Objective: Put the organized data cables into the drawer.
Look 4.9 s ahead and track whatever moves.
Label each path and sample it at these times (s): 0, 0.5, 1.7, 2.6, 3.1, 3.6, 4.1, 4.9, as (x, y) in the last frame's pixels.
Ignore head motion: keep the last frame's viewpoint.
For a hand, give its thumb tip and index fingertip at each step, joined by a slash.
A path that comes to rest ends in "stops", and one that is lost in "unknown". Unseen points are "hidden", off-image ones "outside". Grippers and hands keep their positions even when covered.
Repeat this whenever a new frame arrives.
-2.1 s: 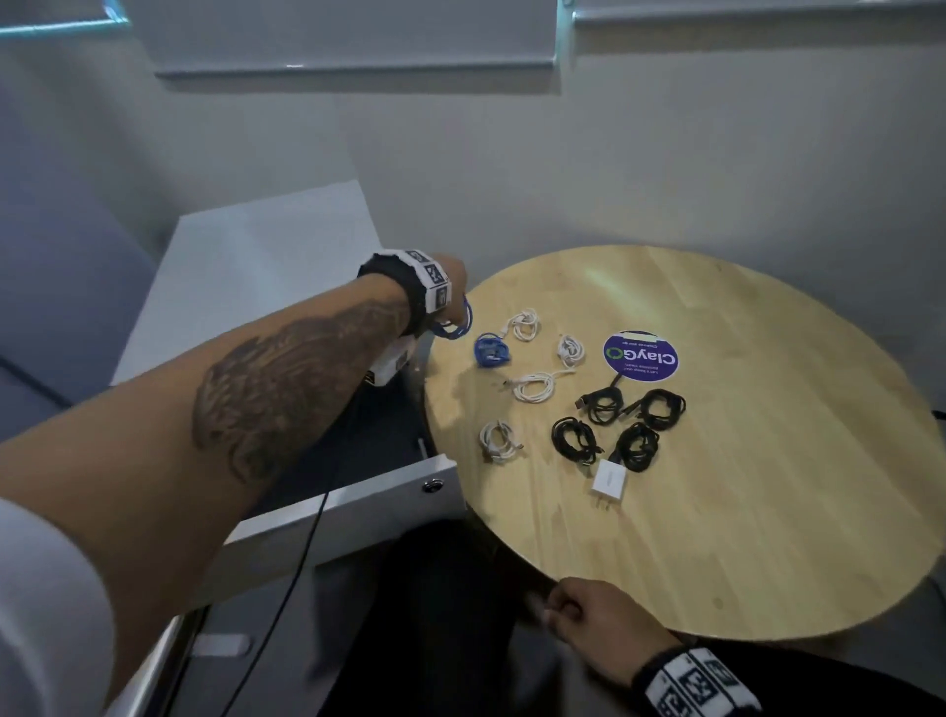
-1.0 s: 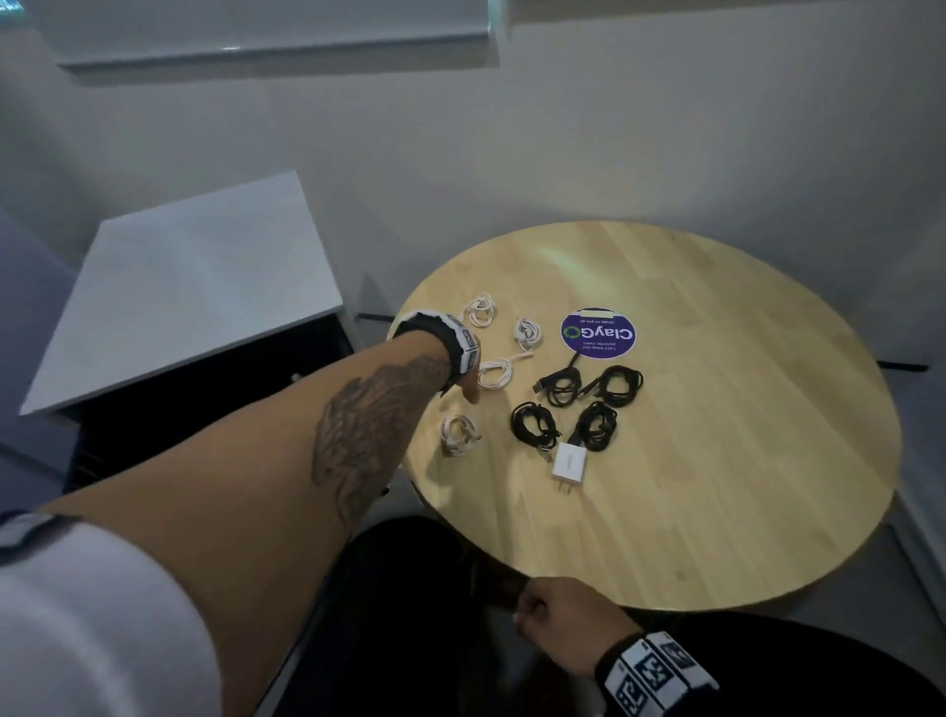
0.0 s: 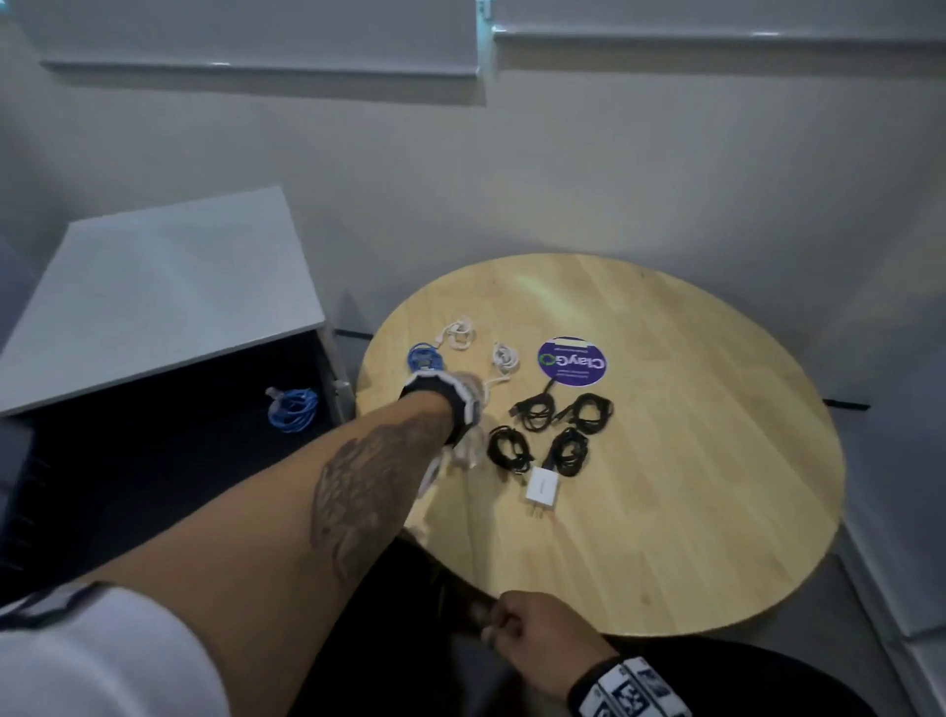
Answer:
coiled white cable: (469, 448) (248, 421) stops
coiled black cable: (508, 449) (508, 449) (514, 459) (287, 453) (316, 459) stops
black cable with white charger: (563, 457) (563, 457) (563, 457) (563, 457) (563, 457) (566, 444) (272, 396) hidden
left hand: (515, 450)/(558, 437) (231, 406)/(221, 405) (496, 439)/(488, 436) (303, 426)/(295, 426) (566, 445)/(538, 436) (563, 456)/(558, 446) (257, 423)/(261, 404) (457, 366)/(445, 361)
right hand: (479, 631)/(499, 639) (487, 638)/(500, 642) (488, 616)/(500, 625) (495, 623)/(502, 631) (495, 618)/(503, 621) (493, 619)/(500, 620) (493, 670)/(505, 672) (488, 656)/(501, 659)

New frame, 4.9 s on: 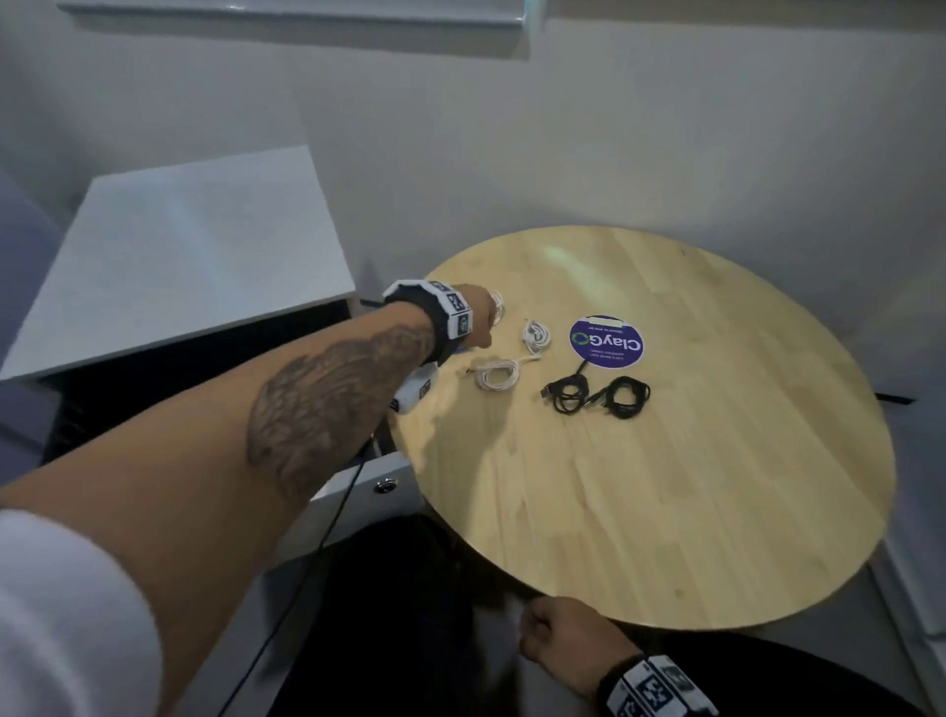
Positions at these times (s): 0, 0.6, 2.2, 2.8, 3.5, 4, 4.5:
coiled white cable: (497, 374) (494, 309) hidden (193, 470) stops
coiled blue cable: hidden hidden (468, 340) (315, 296) (178, 429) stops
left hand: (488, 343)/(475, 337) (486, 346)/(469, 346) (457, 349)/(449, 338) (315, 326)/(297, 303) (207, 409)/(180, 401) (525, 325)/(513, 322) (546, 350)/(542, 335)

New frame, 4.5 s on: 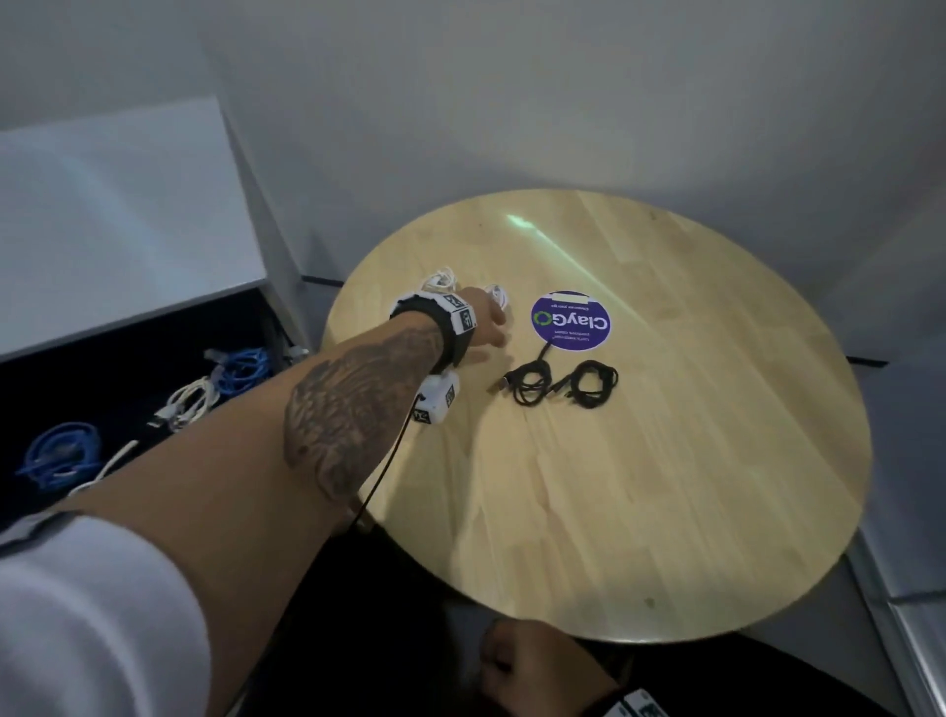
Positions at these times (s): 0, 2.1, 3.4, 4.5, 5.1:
small white cable bundle: (498, 300) hidden (159, 441) stops
loosely coiled white cable: (439, 282) (408, 247) (211, 399) stops
coiled black cable: (528, 381) (528, 381) (533, 384) (77, 448) hidden
left hand: (505, 337)/(501, 319) (395, 271)/(393, 274) (549, 385)/(516, 362) (56, 473)/(53, 440) (559, 356)/(538, 339)
right hand: (474, 665)/(483, 662) (473, 670)/(499, 674) (508, 651)/(514, 644) (489, 659)/(508, 677) (497, 669)/(509, 670)

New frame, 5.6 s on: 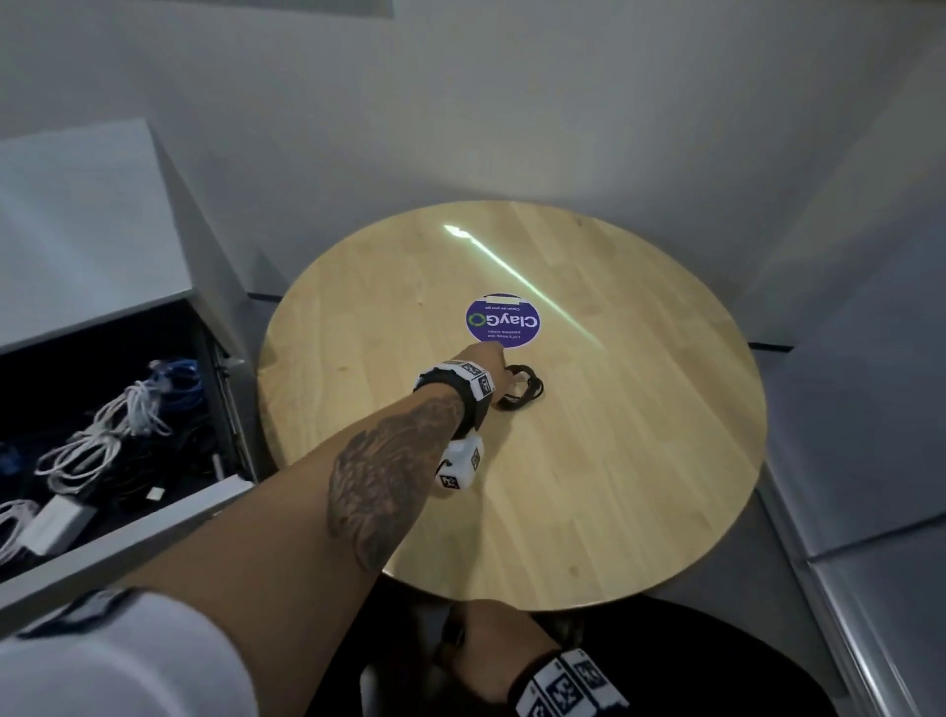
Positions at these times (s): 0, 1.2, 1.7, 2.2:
white cabinet drawer: (103, 525) (103, 525) (123, 450) (47, 377)
left hand: (508, 370)/(495, 369) (150, 497)/(147, 471) (137, 436)/(135, 333) (113, 315)/(87, 294)
right hand: (436, 639)/(445, 631) (429, 641)/(442, 649) (433, 635)/(454, 650) (480, 641)/(502, 650)

